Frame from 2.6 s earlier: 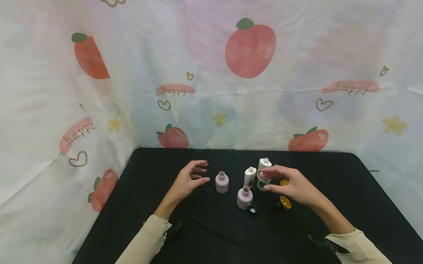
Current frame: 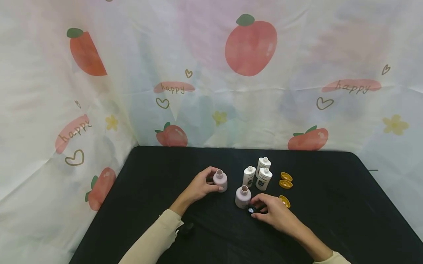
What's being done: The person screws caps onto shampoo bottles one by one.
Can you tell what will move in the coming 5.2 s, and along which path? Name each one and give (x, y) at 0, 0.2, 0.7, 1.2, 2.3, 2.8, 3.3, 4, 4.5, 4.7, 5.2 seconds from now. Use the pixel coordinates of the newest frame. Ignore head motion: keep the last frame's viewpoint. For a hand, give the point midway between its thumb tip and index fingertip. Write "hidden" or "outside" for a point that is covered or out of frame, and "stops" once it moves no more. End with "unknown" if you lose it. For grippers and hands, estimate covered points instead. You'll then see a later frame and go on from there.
lilac shampoo bottle: (220, 182) (220, 180) (214, 175) (210, 172) (211, 169) (214, 170) (219, 170) (225, 169) (226, 170) stops
black bottle cap: (252, 210) (252, 210) (252, 210) (253, 199) (251, 174) (248, 162) (246, 155) (242, 149) (236, 146) (233, 149) (230, 153)
left hand: (229, 180) (228, 178) (224, 174) (220, 172) (220, 170) (223, 170) (227, 170) (232, 169) stops
right hand: (258, 209) (258, 209) (258, 209) (260, 199) (258, 173) (256, 162) (255, 155) (249, 148) (244, 147) (242, 148) (239, 153)

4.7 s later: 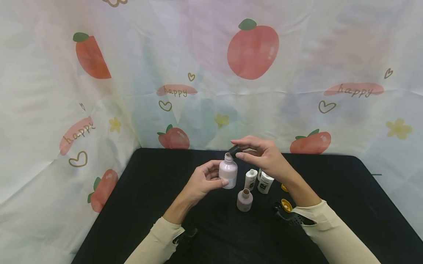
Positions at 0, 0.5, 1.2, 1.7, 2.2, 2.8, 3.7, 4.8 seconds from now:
black bottle cap: (235, 151) (232, 156) (231, 157) (231, 158) stops
right hand: (243, 150) (240, 155) (239, 156) (239, 157) (238, 159) (240, 159) (236, 161) (241, 160)

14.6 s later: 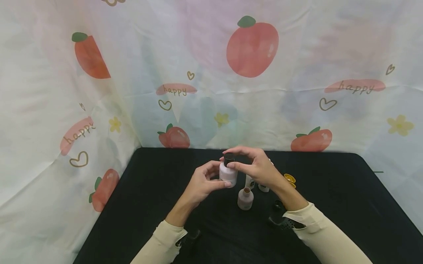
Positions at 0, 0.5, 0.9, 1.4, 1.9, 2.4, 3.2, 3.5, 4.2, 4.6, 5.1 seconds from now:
lilac shampoo bottle: (228, 173) (228, 172) (227, 172) (228, 172) (225, 171) (220, 175) (210, 184) (205, 186) (196, 194) (194, 196) (193, 198)
black bottle cap: (229, 159) (229, 157) (227, 158) (229, 158) (226, 159) (221, 163) (209, 173) (204, 177) (194, 187) (192, 189) (190, 190)
left hand: (235, 174) (235, 172) (234, 172) (235, 173) (233, 172) (228, 175) (218, 182) (213, 186) (204, 195) (201, 196) (200, 198)
right hand: (234, 160) (234, 158) (234, 159) (235, 159) (233, 159) (228, 163) (215, 173) (210, 177) (200, 186) (198, 189) (197, 190)

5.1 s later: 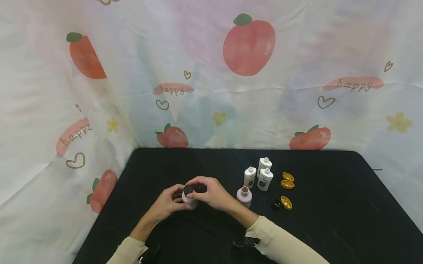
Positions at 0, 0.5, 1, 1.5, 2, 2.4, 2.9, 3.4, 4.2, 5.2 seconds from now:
left hand: (198, 198) (197, 200) (198, 198) (201, 186) (210, 177) (219, 177) (231, 179) (240, 186) (245, 194) (253, 199)
right hand: (195, 190) (194, 192) (194, 192) (203, 188) (221, 180) (240, 175) (255, 176) (267, 183) (279, 194) (282, 199)

